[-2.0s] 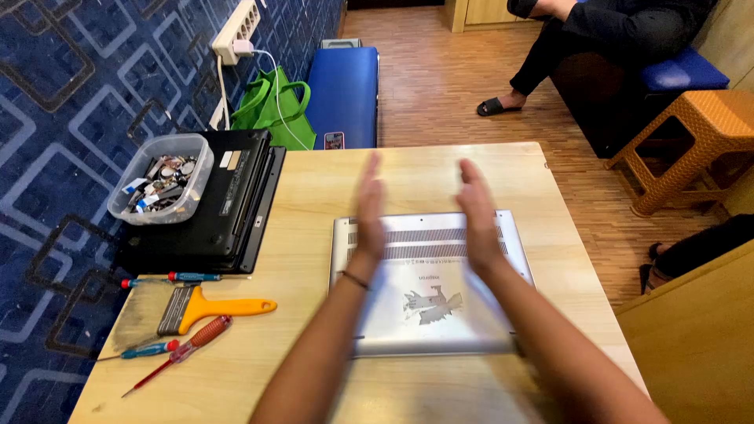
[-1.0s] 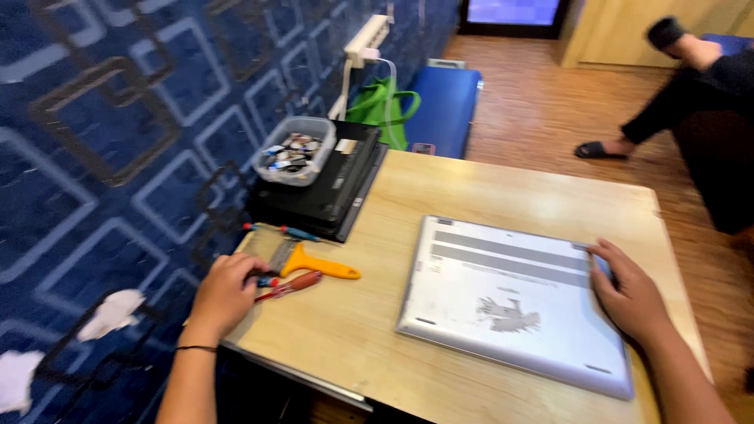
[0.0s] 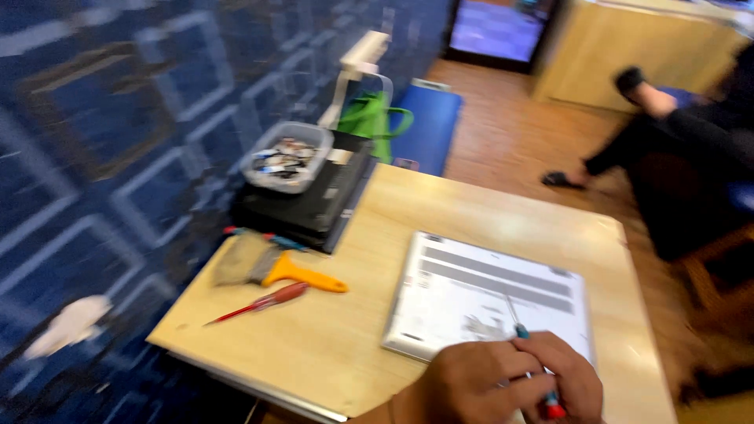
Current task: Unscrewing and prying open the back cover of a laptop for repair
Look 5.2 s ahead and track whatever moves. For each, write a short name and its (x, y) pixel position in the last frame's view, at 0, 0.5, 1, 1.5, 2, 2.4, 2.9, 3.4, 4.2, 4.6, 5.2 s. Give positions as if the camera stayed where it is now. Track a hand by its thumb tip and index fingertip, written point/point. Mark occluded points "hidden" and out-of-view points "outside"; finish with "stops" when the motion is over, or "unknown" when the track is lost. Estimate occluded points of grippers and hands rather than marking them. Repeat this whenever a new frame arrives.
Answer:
teal precision screwdriver with red cap: (527, 342) (656, 394) (649, 420) (621, 421) (613, 421) (617, 417) (613, 417) (594, 406) (595, 402) (595, 403) (589, 400)
left hand: (540, 396)/(549, 383) (525, 403)/(548, 348) (512, 387)/(538, 325) (507, 299)/(506, 259) (497, 274)/(492, 239) (497, 272)/(491, 239) (492, 276)/(490, 241) stops
right hand: (528, 370)/(519, 343) (649, 390)/(648, 382) (641, 412)/(633, 414) (611, 414)/(603, 410) (601, 420)/(597, 415) (602, 418)/(597, 410) (608, 411)/(606, 415) (597, 422)/outside (599, 406)/outside outside outside

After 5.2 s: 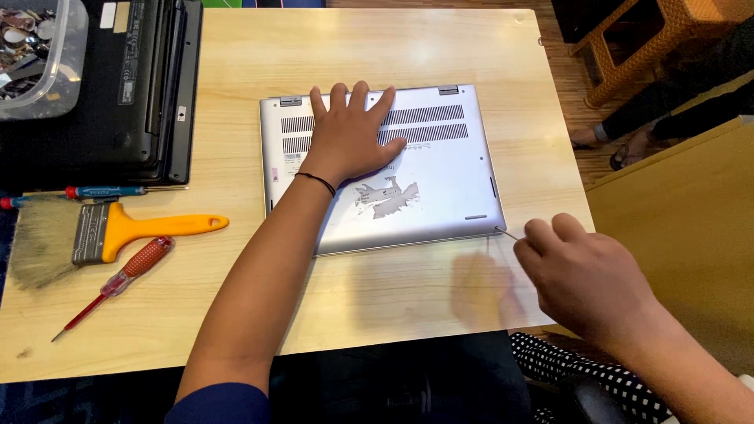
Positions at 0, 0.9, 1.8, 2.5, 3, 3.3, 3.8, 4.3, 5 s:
teal precision screwdriver with red cap: (521, 243) (522, 150) (501, 147) (505, 126) (505, 130) (507, 132) (498, 135) (504, 134) (501, 123)
left hand: (404, 141)/(390, 93) (405, 139)/(391, 88) (403, 141)/(389, 92) (497, 136)/(496, 151) (504, 137)/(512, 144) (503, 146)/(501, 140) (506, 137)/(507, 146) (516, 147)/(505, 136) (501, 135)/(515, 138)
right hand: (550, 268)/(542, 267) (524, 148)/(523, 147) (514, 147)/(514, 143) (501, 129)/(517, 115) (546, 139)/(522, 129) (539, 133)/(508, 134) (539, 137)/(508, 138) (548, 146)/(511, 131) (537, 131)/(513, 129)

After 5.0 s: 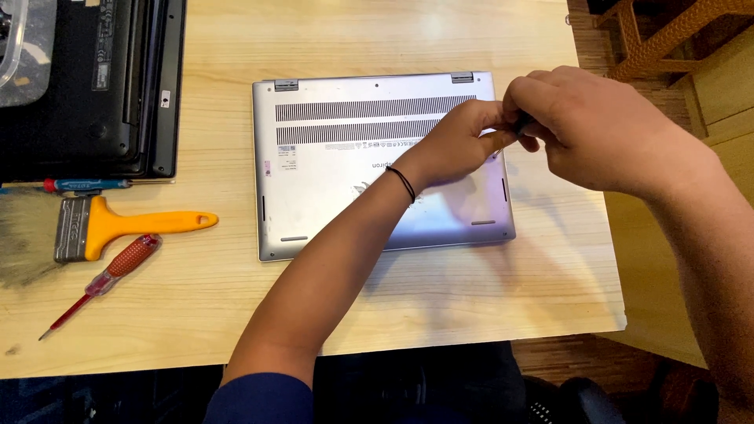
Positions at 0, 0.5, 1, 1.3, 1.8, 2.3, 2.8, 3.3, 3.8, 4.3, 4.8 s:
teal precision screwdriver with red cap: (521, 122) (548, 111) (540, 118) (537, 121) (540, 132) (536, 135) (530, 142) (518, 147) (542, 137) stops
left hand: (520, 137)/(536, 140) (534, 128)/(542, 127) (534, 144)/(509, 136) (530, 137)/(531, 127) (527, 146)/(527, 142) (499, 137)/(529, 128) (499, 150)/(504, 149) (497, 151)/(501, 152) stops
right hand: (562, 136)/(535, 131) (531, 114)/(547, 107) (520, 120)/(526, 103) (542, 124)/(548, 110) (538, 119)/(549, 99) (527, 120)/(539, 103) (557, 132)/(542, 129) (537, 140)/(543, 131) (559, 138)/(567, 127) (552, 137)/(566, 129) (549, 139)/(563, 134)

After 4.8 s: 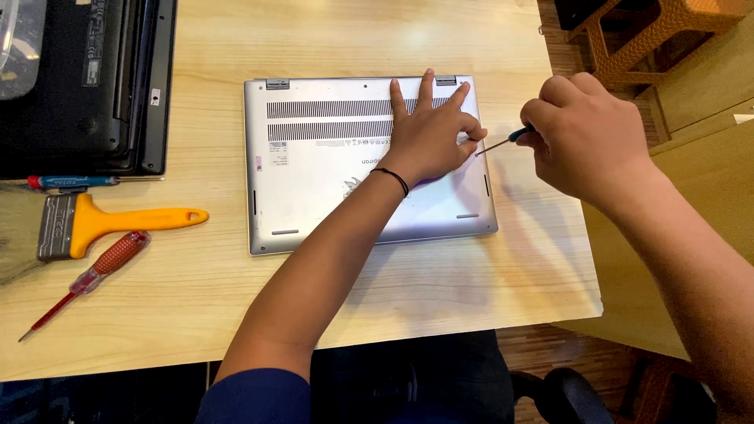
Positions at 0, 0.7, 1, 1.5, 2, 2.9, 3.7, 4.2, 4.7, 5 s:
teal precision screwdriver with red cap: (517, 134) (503, 140) (535, 125) (534, 134) (529, 134) (539, 131) (532, 127) (324, 164) (265, 152) (246, 152)
left hand: (476, 144)/(480, 146) (475, 144)/(479, 148) (471, 144)/(474, 156) (468, 157)/(477, 152) (473, 148)/(475, 135) (474, 168)/(479, 161) (208, 163)/(207, 163) (165, 135)/(174, 131) (215, 167)/(220, 153) (225, 176)/(227, 168)
right hand: (527, 133)/(540, 128) (523, 137)/(527, 128) (545, 120)/(567, 109) (538, 134)/(551, 137) (535, 135)/(547, 139) (542, 129)/(554, 134) (542, 137)/(540, 129) (336, 178)/(334, 160) (269, 152)/(266, 147) (252, 149)/(248, 144)

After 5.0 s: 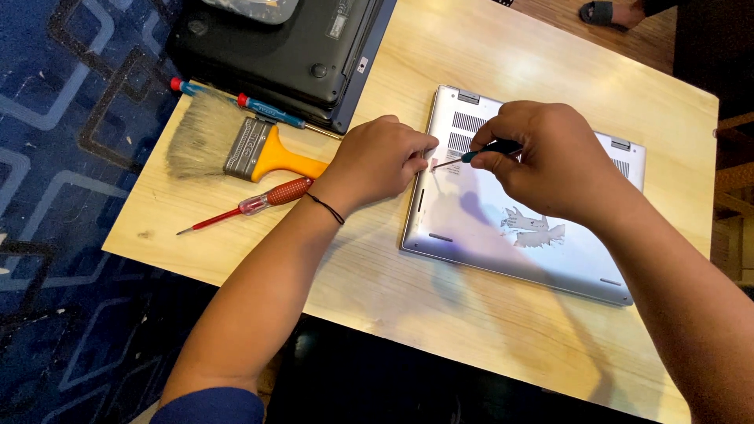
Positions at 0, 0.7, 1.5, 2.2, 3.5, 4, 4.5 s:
teal precision screwdriver with red cap: (474, 155) (473, 157) (441, 149) (463, 146) (454, 147) (460, 151) (466, 150)
left hand: (421, 165)/(425, 158) (423, 165)/(417, 166) (440, 150)/(462, 137) (470, 169)/(443, 152) (452, 161)/(455, 161) (459, 167)/(458, 153) (433, 147)/(446, 144)
right hand: (482, 155)/(479, 149) (479, 163)/(473, 153) (474, 146)/(488, 156) (487, 131)/(507, 126) (476, 154)/(461, 133) (488, 155)/(466, 138) (502, 149)/(478, 134)

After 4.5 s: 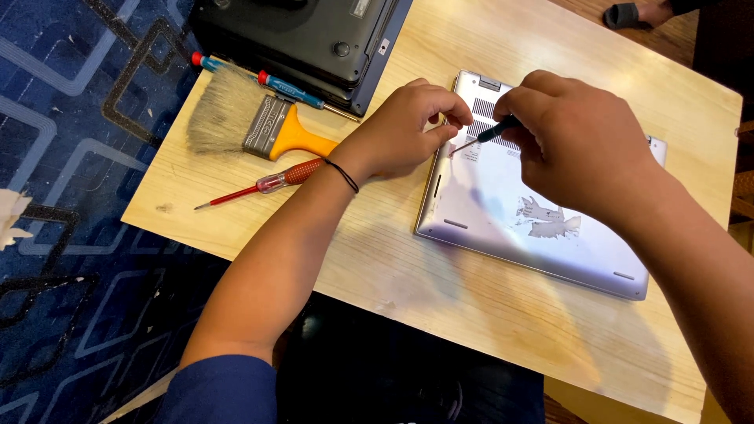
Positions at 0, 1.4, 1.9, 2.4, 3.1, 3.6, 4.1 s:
teal precision screwdriver with red cap: (489, 133) (483, 136) (481, 129) (471, 138) (480, 142) (516, 146) (520, 158)
left hand: (455, 130)/(468, 127) (452, 142)/(458, 144) (496, 150)/(471, 134) (485, 153)/(469, 134) (449, 146)/(451, 147) (457, 158)/(449, 155) (444, 158)/(450, 145)
right hand: (526, 133)/(502, 117) (504, 126)/(508, 122) (477, 140)/(482, 122) (503, 141)/(477, 120) (510, 143)/(489, 134) (553, 133)/(544, 134) (555, 152)/(544, 152)

